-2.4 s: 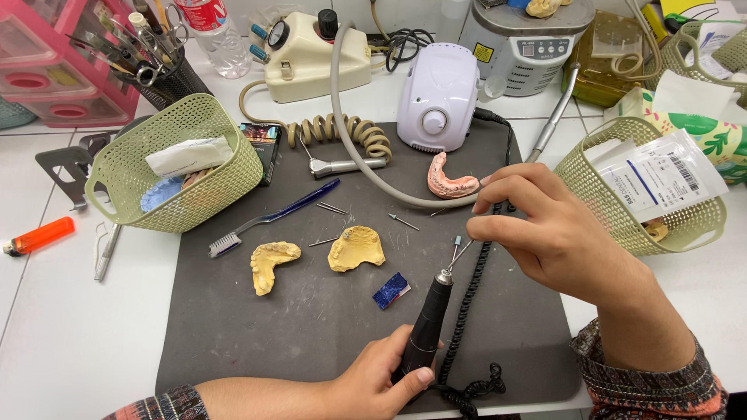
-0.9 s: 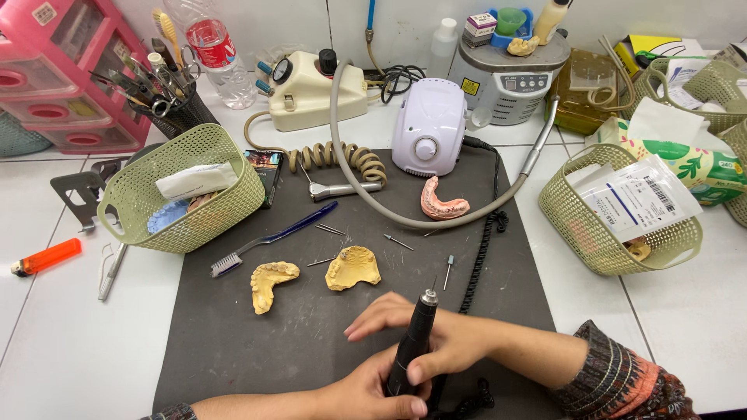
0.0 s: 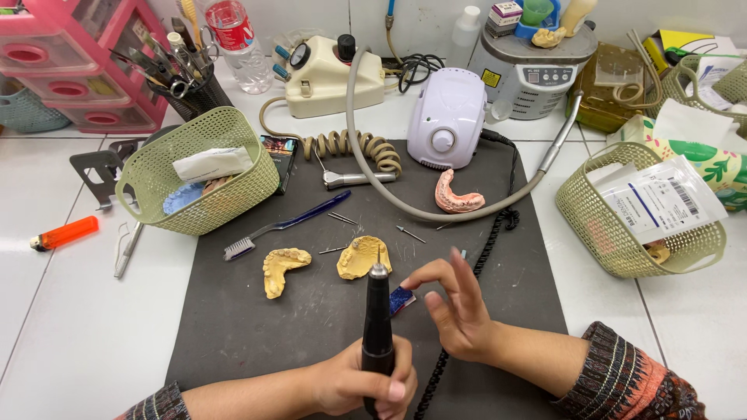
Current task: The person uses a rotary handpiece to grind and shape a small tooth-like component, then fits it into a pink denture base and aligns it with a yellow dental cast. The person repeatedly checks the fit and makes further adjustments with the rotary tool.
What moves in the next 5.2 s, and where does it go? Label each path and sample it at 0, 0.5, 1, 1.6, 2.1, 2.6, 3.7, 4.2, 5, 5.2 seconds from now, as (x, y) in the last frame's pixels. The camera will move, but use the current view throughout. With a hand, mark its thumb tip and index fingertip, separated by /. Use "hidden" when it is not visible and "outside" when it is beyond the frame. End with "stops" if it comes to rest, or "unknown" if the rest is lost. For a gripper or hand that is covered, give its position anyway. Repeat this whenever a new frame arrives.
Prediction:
black rotary handpiece: (377, 335) (456, 303) (441, 285) (448, 271) stops
thin metal bur: (378, 255) (445, 219) (414, 217) (407, 219) hidden hidden hidden hidden hidden hidden
bunch of thin metal burs: (342, 218) (342, 218) hidden hidden hidden (429, 316) (443, 364) (440, 364) (436, 371) (431, 338)
left hand: (397, 394)/(382, 391) (370, 257)/(368, 239) (339, 220)/(338, 213) (336, 247)/(346, 218) (326, 224)/(322, 176) (417, 338)/(391, 257) (425, 381)/(402, 301) (424, 380)/(403, 302) (420, 377)/(404, 308) (422, 362)/(401, 288)
right hand: (423, 306)/(445, 248) (415, 297)/(444, 277) (447, 270)/(417, 257) (446, 266)/(413, 257) (451, 252)/(419, 224) (436, 337)/(434, 312) (453, 383)/(461, 367) (453, 380)/(456, 365) (454, 379)/(456, 364) (440, 349)/(444, 331)

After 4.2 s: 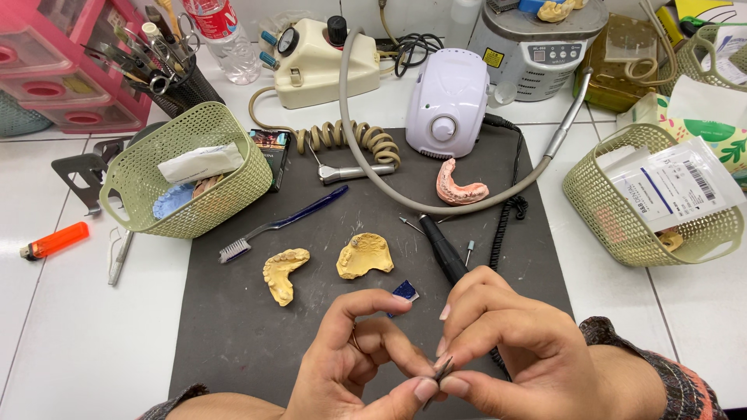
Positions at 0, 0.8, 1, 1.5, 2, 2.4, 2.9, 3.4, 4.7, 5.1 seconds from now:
black rotary handpiece: (451, 261) (451, 261) (451, 261) (451, 261) (451, 261) (451, 261) (451, 261) (444, 262) (533, 277) (492, 293)
wide yellow dental cast: (364, 254) (364, 254) (364, 254) (364, 254) (364, 254) (364, 254) (364, 254) (364, 254) (378, 264) (397, 290)
blue articulating paper: (405, 292) (405, 292) (405, 292) (405, 292) (405, 292) (405, 292) (405, 292) (405, 292) (396, 305) (420, 348)
bunch of thin metal burs: (440, 375) (437, 382) (430, 346) (371, 264) (336, 217) (332, 223) (335, 221) hidden (322, 226) (322, 226)
thin metal bur: hidden hidden hidden (485, 224) (612, 244) (732, 263) outside hidden hidden hidden
left hand: (425, 387)/(401, 304) (421, 384)/(402, 310) (422, 367)/(398, 291) (401, 293)/(382, 233) (328, 220)/(333, 182) (325, 225)/(332, 185) (330, 223)/(337, 189) (370, 258)/(352, 205) (375, 255)/(368, 245) (395, 273)/(391, 264)
right hand: (455, 388)/(457, 373) (455, 387)/(457, 372) (441, 355)/(444, 337) (531, 218)/(529, 209) unknown

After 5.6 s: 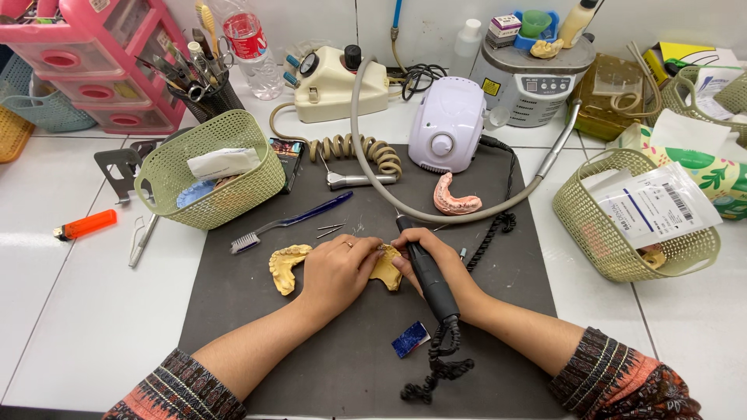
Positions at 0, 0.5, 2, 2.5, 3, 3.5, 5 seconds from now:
black rotary handpiece: (428, 273) (485, 255) (557, 359) (542, 374) (534, 376) stops
small tooth-like crown: hidden (396, 258) (421, 317) (424, 327) (424, 332) stops
thin metal bur: hidden (423, 174) (447, 319) (445, 340) stops
left hand: (380, 254)/(378, 245) (393, 272)/(403, 249) (412, 329)/(412, 307) (411, 332)/(422, 317) (415, 335)/(422, 320) stops
right hand: (398, 263)/(401, 244) (441, 248)/(446, 195) (501, 345)/(492, 316) (494, 382)/(495, 345) (488, 383)/(489, 347) (487, 381)/(487, 346) (489, 389)/(488, 351)

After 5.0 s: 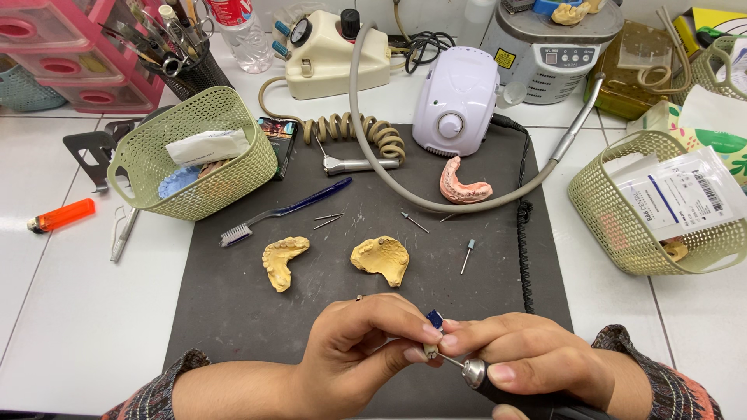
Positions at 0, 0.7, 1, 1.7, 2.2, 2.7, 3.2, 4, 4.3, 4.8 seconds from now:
small tooth-like crown: (431, 351) (431, 353) (431, 353) (431, 352) (425, 340) (425, 330) (426, 336) stops
left hand: (420, 352)/(429, 337) (422, 353)/(428, 339) (420, 353)/(427, 338) (424, 357)/(428, 339) (424, 353)/(414, 336) (421, 345)/(411, 327) (415, 345)/(413, 325) (420, 353)/(417, 332) stops
right hand: (501, 414)/(502, 376) (501, 410)/(500, 375) (499, 411)/(498, 376) (505, 409)/(506, 369) (502, 410)/(503, 370) (498, 407)/(498, 367) (499, 412)/(504, 371) (498, 406)/(500, 368) (494, 401)/(496, 366) (487, 396)/(491, 365)

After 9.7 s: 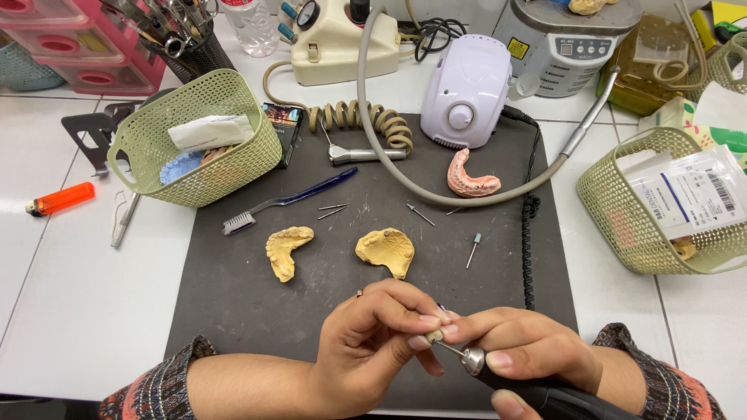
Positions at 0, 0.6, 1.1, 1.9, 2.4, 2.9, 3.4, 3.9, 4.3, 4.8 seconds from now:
black rotary handpiece: (551, 397) (552, 397) (552, 391) (524, 241) (525, 241) (558, 333) (549, 368) (536, 364) (534, 361) (531, 360)
small tooth-like crown: (434, 336) (435, 336) (433, 328) hidden hidden (428, 287) (431, 311) (433, 293) (430, 291) (430, 286)
thin metal bur: (449, 348) (450, 348) (448, 340) (443, 188) (444, 188) (453, 271) (456, 325) (448, 307) (443, 300) (441, 299)
left hand: (424, 336)/(427, 331) (423, 336)/(428, 331) (420, 328)/(425, 318) (386, 215)/(392, 198) (387, 211)/(387, 197) (421, 300)/(400, 267) (426, 318)/(406, 290) (428, 303)/(411, 280) (427, 300)/(409, 277) (430, 299)/(414, 271)
right hand: (498, 390)/(497, 362) (499, 390)/(500, 362) (499, 382)/(503, 349) (471, 205)/(467, 196) (471, 205)/(468, 194) (498, 305)/(494, 273) (500, 361)/(499, 329) (491, 351)/(492, 320) (486, 345)/(487, 313) (483, 342)/(483, 311)

